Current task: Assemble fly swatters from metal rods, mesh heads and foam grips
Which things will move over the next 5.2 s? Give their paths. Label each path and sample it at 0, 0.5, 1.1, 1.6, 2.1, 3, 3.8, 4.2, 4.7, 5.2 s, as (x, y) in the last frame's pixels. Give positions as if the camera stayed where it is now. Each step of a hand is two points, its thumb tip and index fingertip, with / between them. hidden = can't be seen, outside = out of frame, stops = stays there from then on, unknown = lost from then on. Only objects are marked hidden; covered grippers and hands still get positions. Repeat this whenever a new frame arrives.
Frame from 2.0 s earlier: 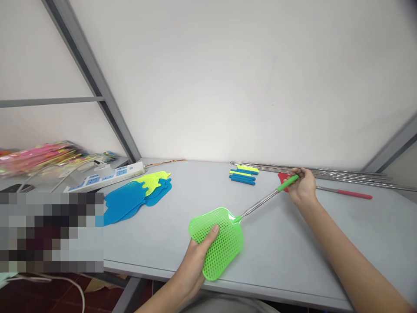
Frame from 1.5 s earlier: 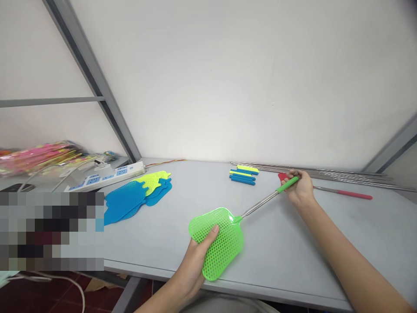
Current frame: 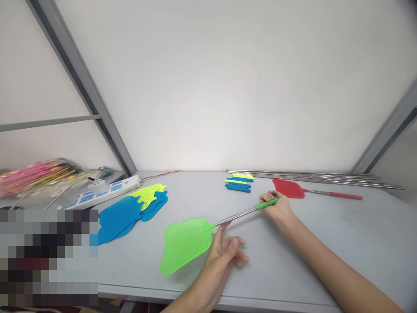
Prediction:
green fly swatter: (210, 227) (206, 245) (209, 255) (215, 258) (223, 262) (228, 273) (170, 215) (196, 167) (220, 170) (223, 174)
left hand: (233, 239)/(230, 222) (219, 232)/(229, 225) (227, 229)/(237, 225) (233, 233)/(239, 227) (240, 233)/(245, 225) (243, 240)/(253, 254) (199, 201)/(208, 208) (209, 164)/(210, 169) (230, 169)/(224, 178) (229, 174)/(224, 182)
right hand: (271, 192)/(277, 195) (265, 195)/(270, 197) (262, 195)/(266, 198) (258, 197)/(263, 201) (258, 197)/(263, 199) (257, 195)/(261, 195) (243, 200)/(237, 199) (227, 216)/(219, 225) (238, 208)/(238, 221) (240, 210)/(241, 223)

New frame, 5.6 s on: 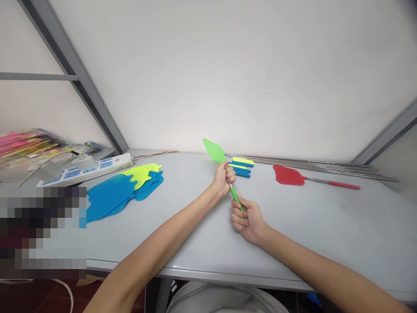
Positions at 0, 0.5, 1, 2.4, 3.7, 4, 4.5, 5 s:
green fly swatter: (223, 160) (224, 157) (221, 154) (215, 152) (213, 155) (212, 153) (211, 152) (206, 151)
left hand: (230, 160)/(224, 168) (230, 158)/(226, 167) (229, 155)/(225, 166) (220, 152)/(226, 165) (216, 157)/(224, 170) (217, 155)/(224, 167) (216, 153)/(224, 166) (208, 151)/(218, 164)
right hand: (238, 194)/(240, 207) (238, 193)/(240, 208) (238, 193)/(239, 209) (240, 193)/(240, 206) (239, 195)/(239, 208) (239, 194)/(237, 208) (238, 193)/(236, 206) (234, 193)/(228, 200)

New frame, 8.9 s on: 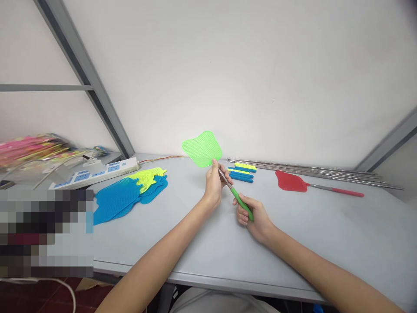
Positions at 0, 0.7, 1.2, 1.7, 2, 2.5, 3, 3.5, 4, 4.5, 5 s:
green fly swatter: (212, 160) (213, 159) (212, 158) (211, 160) (215, 165) (214, 164) (205, 172) stops
left hand: (216, 160)/(225, 171) (214, 159)/(224, 171) (214, 158)/(224, 171) (214, 158)/(224, 171) (222, 162)/(226, 171) (220, 161)/(223, 168) (214, 168)/(210, 179) (214, 172)/(212, 182) (213, 174)/(212, 184) (212, 172)/(212, 182) (213, 169)/(214, 178)

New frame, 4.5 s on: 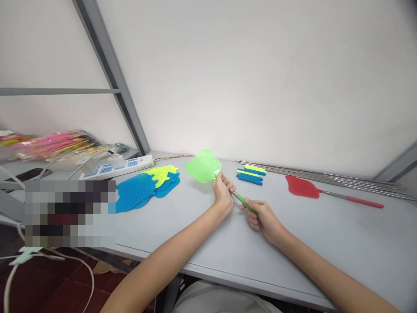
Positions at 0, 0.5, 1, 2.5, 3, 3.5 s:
green fly swatter: (216, 176) (217, 173) (222, 168) (267, 178) (278, 186) (280, 188)
left hand: (224, 171)/(223, 181) (224, 169)/(225, 177) (221, 165)/(232, 165) (245, 182)/(244, 180) (253, 189)/(253, 196) (253, 192)/(251, 202)
right hand: (248, 198)/(243, 209) (253, 192)/(248, 201) (269, 179)/(265, 181) (326, 168)/(320, 174) (340, 172)/(332, 180) unknown

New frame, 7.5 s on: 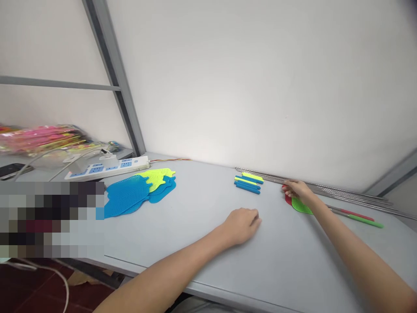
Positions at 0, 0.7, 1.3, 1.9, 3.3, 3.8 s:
long thin metal rod: hidden (315, 193) (315, 199) (316, 195) (335, 180) (347, 193)
left hand: (262, 222)/(257, 225) (262, 222)/(257, 227) (265, 224)/(257, 226) (265, 225)/(257, 226) (253, 194)/(256, 192) (238, 185)/(246, 180)
right hand: (285, 183)/(285, 184) (281, 185)/(283, 185) (282, 183)/(285, 186) (284, 183)/(287, 185) (290, 177)/(289, 175) (277, 187)/(274, 185)

